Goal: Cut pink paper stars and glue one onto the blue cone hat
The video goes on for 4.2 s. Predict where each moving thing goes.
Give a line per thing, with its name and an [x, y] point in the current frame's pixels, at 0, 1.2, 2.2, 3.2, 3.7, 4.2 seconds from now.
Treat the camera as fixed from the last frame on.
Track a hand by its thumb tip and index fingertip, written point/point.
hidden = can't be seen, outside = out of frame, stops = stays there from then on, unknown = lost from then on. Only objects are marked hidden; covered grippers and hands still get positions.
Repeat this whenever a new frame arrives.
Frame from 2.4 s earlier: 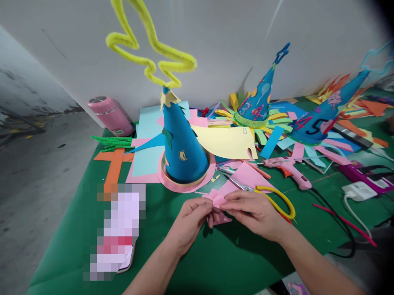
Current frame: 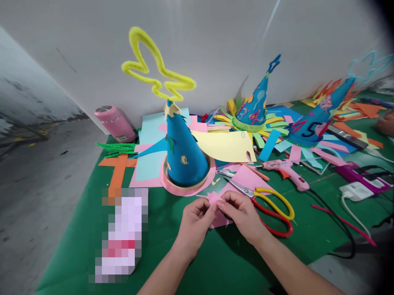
small pink paper piece: [214, 199] [214, 203] [218, 209] [219, 208] [221, 210] [219, 207]
left hand: [218, 204]/[215, 216] [224, 209]/[218, 222] [220, 210]/[216, 221] [221, 210]/[218, 223] [224, 213]/[220, 220] [221, 208]/[218, 222]
right hand: [217, 201]/[221, 210] [217, 201]/[214, 202] [227, 211]/[219, 212] [221, 203]/[224, 209] stops

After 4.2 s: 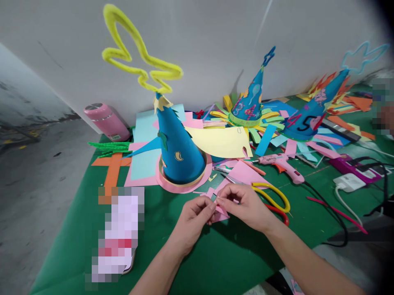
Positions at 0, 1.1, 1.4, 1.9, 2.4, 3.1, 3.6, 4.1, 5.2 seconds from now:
small pink paper piece: [215, 202] [214, 194] [214, 194] [215, 195] [213, 196] [217, 199] [216, 200] [216, 197] [214, 200]
left hand: [217, 204]/[214, 217] [212, 200]/[215, 206] [212, 200]/[214, 209] [214, 200]/[214, 212] [215, 200]/[215, 212] [213, 199]/[219, 211] [219, 204]/[218, 211] [215, 201]/[214, 213] [219, 206]/[220, 217]
right hand: [218, 200]/[221, 206] [215, 199]/[214, 202] [215, 199]/[218, 205] [215, 200]/[214, 202] [217, 193]/[220, 197] [218, 193]/[223, 199] [218, 196]/[222, 201] [222, 190]/[222, 197] [217, 202]/[217, 205]

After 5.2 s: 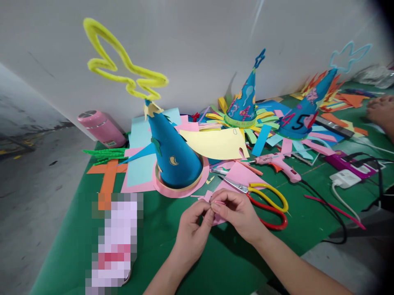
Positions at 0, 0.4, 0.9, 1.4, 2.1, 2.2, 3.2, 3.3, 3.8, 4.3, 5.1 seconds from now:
small pink paper piece: [211, 204] [211, 204] [211, 200] [210, 206] [211, 200] [211, 200] [214, 201] [214, 202] [215, 212] [215, 211] [217, 206]
left hand: [216, 210]/[218, 221] [215, 209]/[215, 223] [212, 205]/[213, 218] [210, 204]/[209, 217] [212, 205]/[211, 210] [214, 206]/[212, 210] [215, 207]/[214, 216] [211, 204]/[216, 218] [212, 207]/[211, 216] [214, 208]/[213, 218] [219, 211]/[222, 213]
right hand: [214, 205]/[214, 208] [215, 201]/[213, 210] [215, 200]/[215, 209] [213, 206]/[217, 215] [215, 200]/[216, 207] [215, 200]/[216, 206] [217, 198]/[216, 201] [219, 200]/[215, 202] [222, 217]/[214, 214] [221, 214]/[216, 212] [220, 205]/[220, 209]

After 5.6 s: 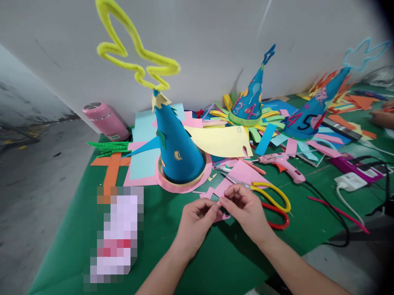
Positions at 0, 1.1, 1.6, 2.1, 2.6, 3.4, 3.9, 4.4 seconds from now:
left hand: [221, 206]/[222, 213] [219, 204]/[216, 214] [215, 201]/[216, 209] [217, 201]/[215, 211] [217, 201]/[216, 211] [216, 201]/[214, 209] [216, 201]/[213, 211] [220, 200]/[217, 209]
right hand: [222, 198]/[225, 197] [225, 194]/[223, 208] [218, 196]/[225, 207] [217, 197]/[222, 208] [219, 196]/[220, 205] [217, 197]/[221, 207] [220, 195]/[225, 210] [226, 197]/[225, 208]

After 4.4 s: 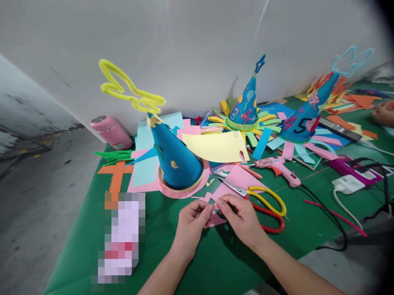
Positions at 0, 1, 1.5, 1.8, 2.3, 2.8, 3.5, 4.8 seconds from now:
small pink paper piece: [214, 205] [201, 196] [210, 199] [216, 201] [226, 205] [220, 206] [227, 208] [213, 174]
red and yellow scissors: [253, 198] [251, 203] [264, 197] [259, 194] [243, 196] [236, 196] [247, 195] [255, 210]
left hand: [215, 206]/[212, 214] [212, 196]/[211, 206] [215, 218]/[225, 216] [217, 231]/[233, 226] [223, 205]/[222, 214] [220, 205]/[219, 212] [221, 205]/[224, 208] [209, 174]/[209, 182]
right hand: [220, 203]/[220, 213] [265, 205]/[260, 199] [270, 196]/[259, 196] [255, 207]/[253, 203] [226, 210]/[235, 195] [218, 204]/[232, 195] [229, 204]/[239, 195] [261, 224]/[255, 210]

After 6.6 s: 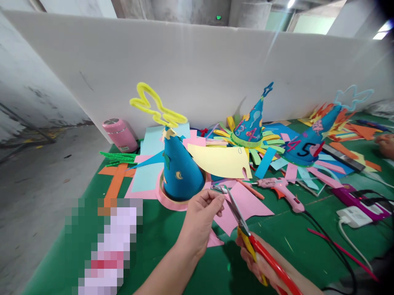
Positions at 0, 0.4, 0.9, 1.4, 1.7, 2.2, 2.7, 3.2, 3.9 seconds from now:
right hand: [248, 252]/[237, 250] [244, 247]/[234, 248] [242, 241]/[234, 248] [241, 250]/[234, 252] [248, 253]/[239, 251] [246, 254]/[239, 254] [246, 255]/[241, 259] [243, 254]/[241, 260] [251, 256]/[250, 265]

